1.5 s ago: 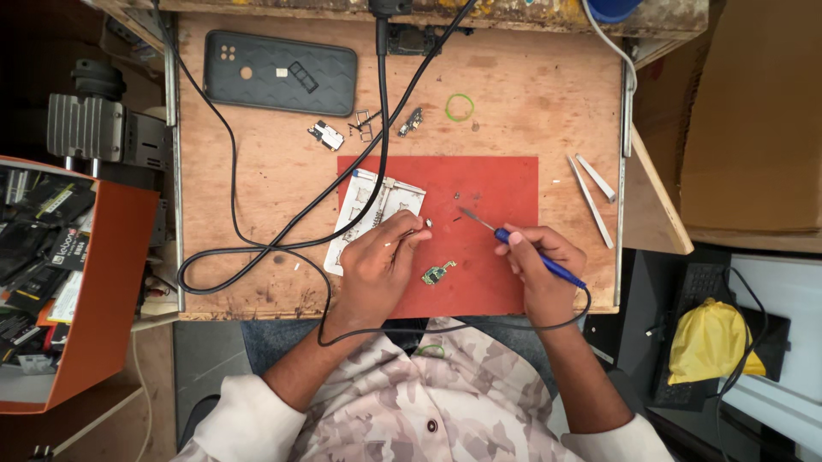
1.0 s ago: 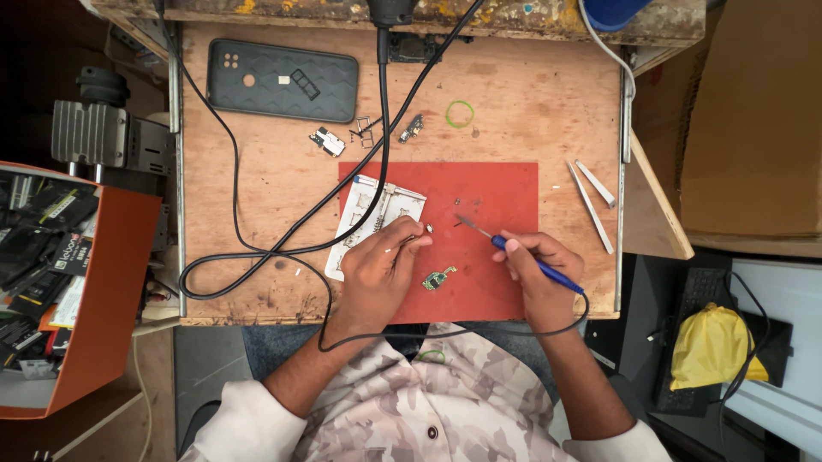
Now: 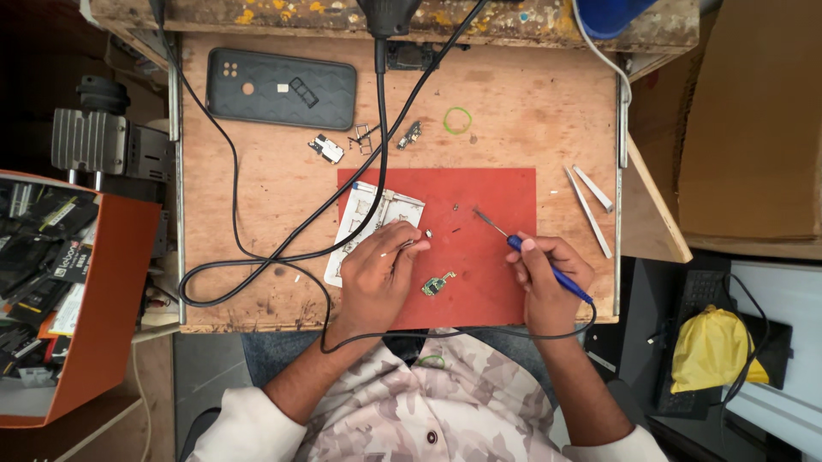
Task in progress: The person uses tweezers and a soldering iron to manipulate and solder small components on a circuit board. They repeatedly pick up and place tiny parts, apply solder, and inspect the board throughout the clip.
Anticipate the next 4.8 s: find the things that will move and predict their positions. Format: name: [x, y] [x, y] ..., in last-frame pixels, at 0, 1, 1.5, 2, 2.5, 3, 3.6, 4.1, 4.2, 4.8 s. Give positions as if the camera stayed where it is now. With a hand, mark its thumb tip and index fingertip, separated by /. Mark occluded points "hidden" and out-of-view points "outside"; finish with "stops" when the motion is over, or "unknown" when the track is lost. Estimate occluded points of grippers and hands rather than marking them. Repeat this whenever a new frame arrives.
blue-handled soldering iron: [533, 255] [529, 263] [524, 265] [518, 266] [515, 257] stops
right hand: [528, 243]/[520, 239] [523, 250]/[515, 250] [516, 250]/[508, 251] [509, 252]/[501, 251] [504, 249]/[502, 238] [508, 247]/[503, 237] stops

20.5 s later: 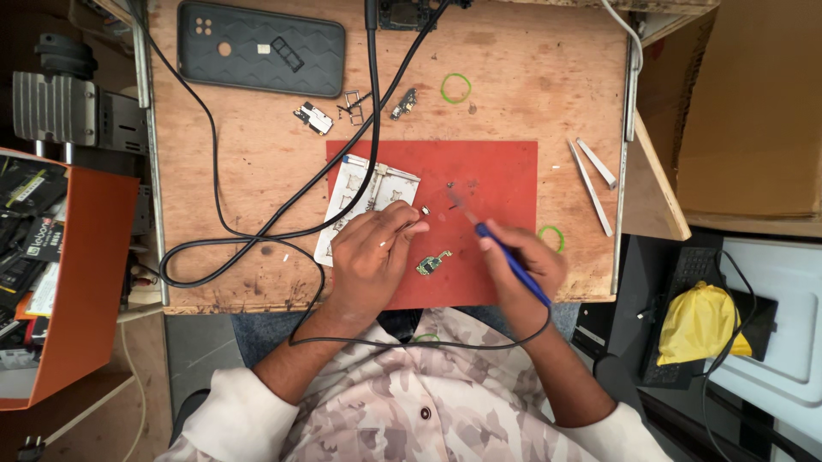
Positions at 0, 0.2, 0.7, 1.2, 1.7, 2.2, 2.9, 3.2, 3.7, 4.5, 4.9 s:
blue-handled soldering iron: [498, 246] [524, 230] [518, 234] [564, 221] [532, 257] [485, 259] [481, 259] [482, 260] [487, 261] [490, 263] [484, 260]
right hand: [486, 239]/[491, 226] [509, 225]/[518, 214] [505, 229]/[514, 217] [556, 207]/[551, 212] [517, 239]/[528, 242] [472, 253]/[476, 247] [465, 252]/[470, 242] [468, 252]/[470, 244] [471, 252]/[476, 246] [476, 252]/[479, 249] [468, 252]/[472, 242]

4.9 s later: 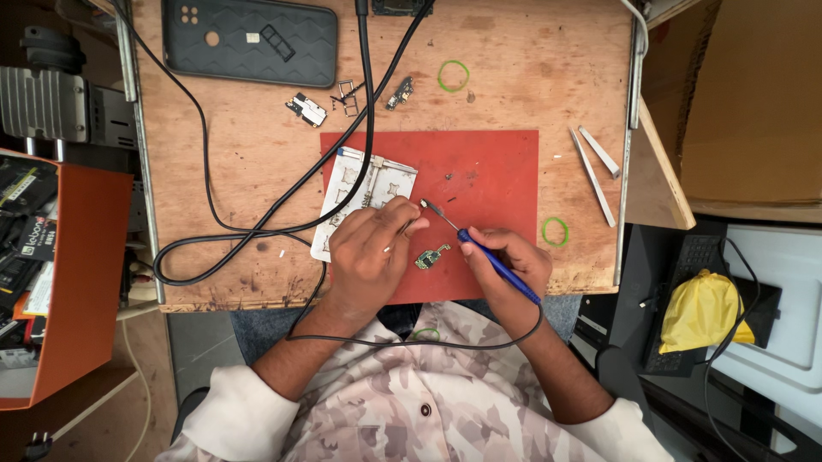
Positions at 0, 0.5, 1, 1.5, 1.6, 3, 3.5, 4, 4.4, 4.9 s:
blue-handled soldering iron: [483, 253] [486, 256] [482, 253] [482, 253] [482, 253] [484, 255] [544, 239] [560, 240] stops
metal tweezers: [399, 234] [399, 233] [399, 233] [397, 232] [398, 233] [398, 232] [442, 306] [424, 387] [407, 380] [283, 243]
tiny metal connector: [424, 203] [424, 202] [423, 202] [422, 203] [423, 204] [423, 203] [473, 257] [467, 323] [456, 314] [441, 265]
left hand: [414, 219]/[411, 208] [416, 218]/[411, 209] [416, 218]/[411, 209] [414, 218]/[410, 209] [413, 218]/[410, 209] [413, 220]/[408, 211] [434, 370]/[408, 368] [426, 439]/[396, 461] [400, 434]/outside [309, 268]/[307, 242]
right hand: [467, 245]/[471, 235] [472, 248]/[476, 243] [465, 245]/[471, 235] [466, 244]/[472, 234] [465, 245]/[473, 236] [468, 247]/[474, 239] [534, 227]/[541, 222] [547, 228]/[556, 221] stops

